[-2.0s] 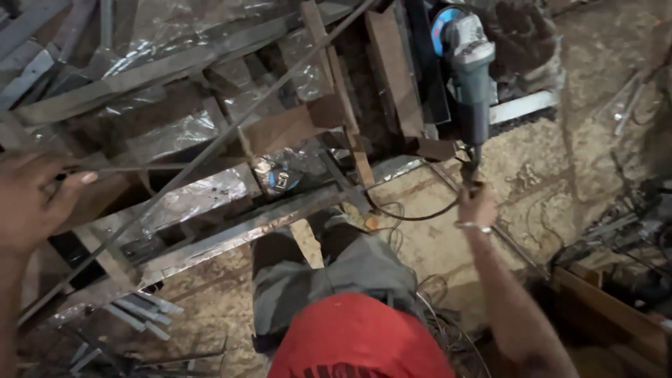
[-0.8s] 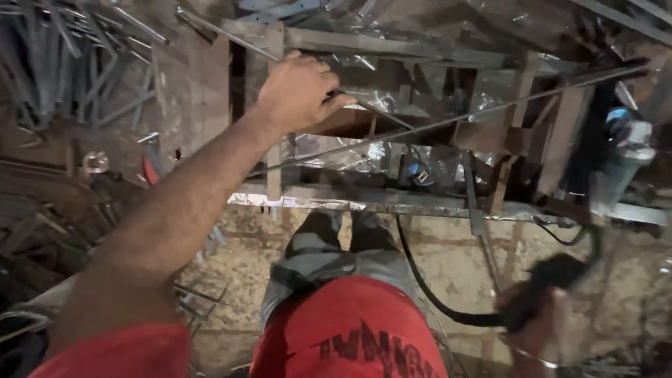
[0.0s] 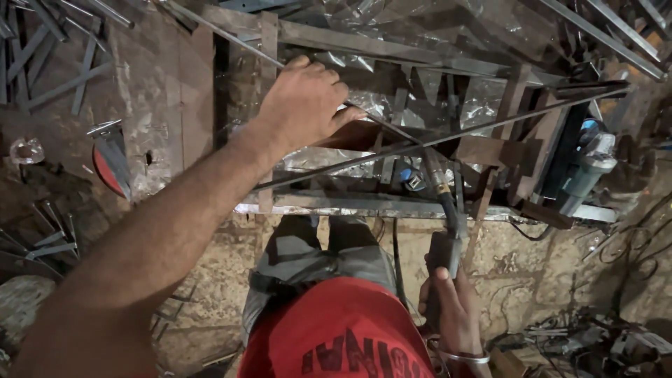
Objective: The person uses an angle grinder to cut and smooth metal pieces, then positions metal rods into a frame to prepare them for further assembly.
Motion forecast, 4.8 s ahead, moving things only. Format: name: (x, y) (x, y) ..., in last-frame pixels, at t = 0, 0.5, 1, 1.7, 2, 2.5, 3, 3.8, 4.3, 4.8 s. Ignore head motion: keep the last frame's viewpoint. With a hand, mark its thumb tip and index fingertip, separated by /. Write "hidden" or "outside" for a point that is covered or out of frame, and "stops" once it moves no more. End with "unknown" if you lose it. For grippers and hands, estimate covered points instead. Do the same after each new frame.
welding torch with black handle: (446, 250) (446, 247) (441, 246) (434, 248) (436, 248) (446, 251) (499, 287) (630, 168) (571, 125) (560, 129)
left hand: (361, 118)/(331, 101) (363, 119)/(334, 99) (357, 114)/(333, 93) (345, 110)/(335, 93) (350, 119)/(329, 99) (354, 116)/(324, 100) (354, 106)/(330, 90) (350, 182)/(342, 148) (395, 256)/(390, 236) (390, 256)/(384, 241)
right hand: (446, 268)/(430, 277) (446, 265)/(429, 261) (438, 265)/(422, 259) (434, 265)/(419, 263) (434, 263)/(421, 258) (443, 266)/(430, 265) (490, 300)/(480, 302) (601, 177)/(604, 175) (538, 133)/(542, 130) (518, 157)/(547, 138)

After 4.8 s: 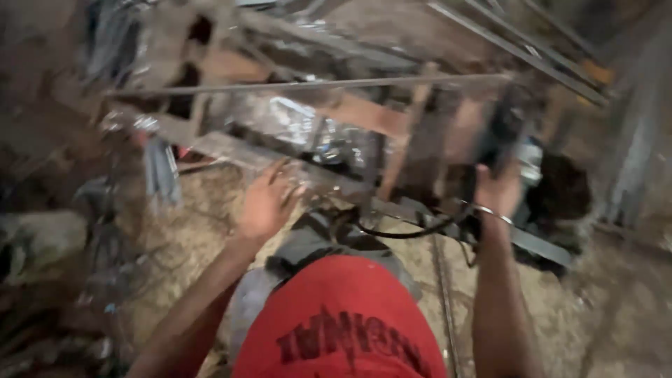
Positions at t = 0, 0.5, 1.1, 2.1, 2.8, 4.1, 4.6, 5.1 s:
welding torch with black handle: (510, 134) (481, 176) stops
left hand: (300, 191)/(295, 173) (279, 185)/(271, 163) (266, 175)/(261, 156) (283, 167)/(284, 148) (298, 166)/(299, 147) (190, 139)/(189, 141) (212, 131)/(209, 129) (130, 127)/(133, 129)
right hand: (479, 168)/(511, 153) (448, 181)/(465, 167) (382, 251)/(391, 242) (365, 250)/(372, 258) (365, 251)/(369, 255) unknown

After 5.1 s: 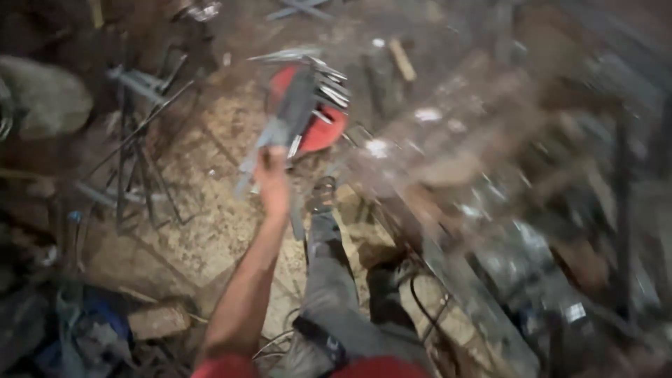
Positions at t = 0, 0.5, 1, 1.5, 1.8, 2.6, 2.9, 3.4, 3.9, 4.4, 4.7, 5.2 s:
flat grey metal bar: (275, 142) (440, 332) outside (518, 376) outside (531, 377) (531, 368) (525, 355) (509, 346) stops
left hand: (277, 154)/(270, 149) (409, 332)/(413, 328) outside outside/(482, 369) outside/(494, 365) outside/(501, 358) (529, 375)/(496, 347) (534, 373)/(502, 343) (505, 355)/(482, 328) (507, 360)/(486, 334) (505, 355)/(486, 332) (506, 354)/(492, 332)

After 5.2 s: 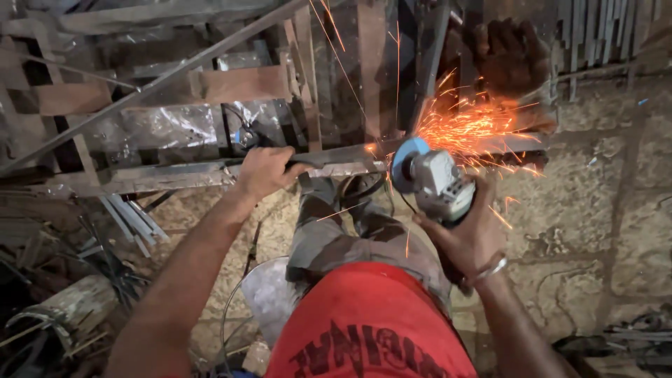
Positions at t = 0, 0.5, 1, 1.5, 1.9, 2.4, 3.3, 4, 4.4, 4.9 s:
angle grinder with blue disc: (445, 204) (448, 213) (449, 209) (450, 204) (449, 197) (450, 206) (452, 199) (457, 209) (443, 201) (426, 196)
flat grey metal bar: (318, 159) (317, 159) (317, 159) (316, 155) (315, 156) (317, 156) (317, 155) (318, 158) (314, 157) (314, 127)
left hand: (309, 169)/(289, 162) (311, 168)/(288, 162) (311, 167)/(288, 161) (312, 167)/(287, 160) (312, 167)/(285, 161) (312, 164)/(287, 160) (312, 166)/(288, 159) (311, 169)/(288, 162) (303, 164)/(284, 161) (306, 138)/(283, 134)
right hand: (417, 219)/(473, 173) (422, 230)/(474, 191) (420, 221)/(476, 180) (421, 221)/(481, 177) (419, 216)/(478, 173) (423, 221)/(480, 180) (424, 216)/(485, 175) (429, 223)/(494, 181) (420, 221)/(462, 191) unknown

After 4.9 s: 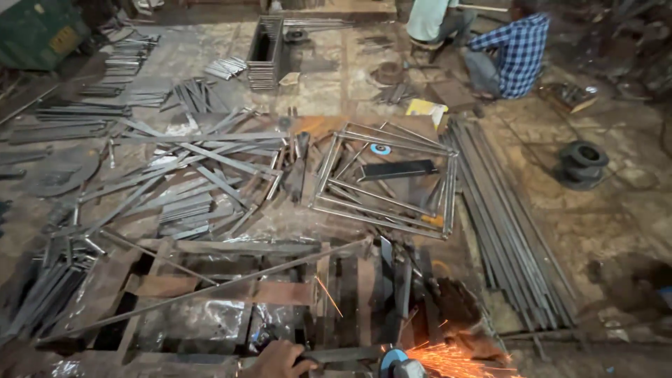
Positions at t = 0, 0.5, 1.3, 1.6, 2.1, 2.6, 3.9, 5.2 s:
flat grey metal bar: (320, 356) outside outside outside outside stops
left hand: (313, 366)/(295, 362) outside outside outside outside outside outside outside

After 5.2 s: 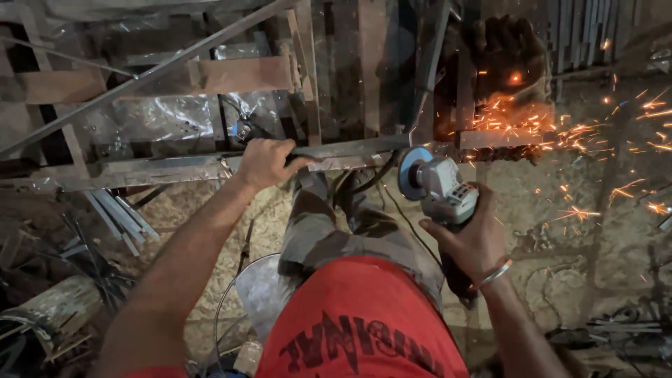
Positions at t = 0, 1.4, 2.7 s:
angle grinder with blue disc: (450, 206) (441, 195) (457, 172)
right hand: (424, 224)/(477, 184) (417, 216)/(464, 172) (435, 177)/(479, 147)

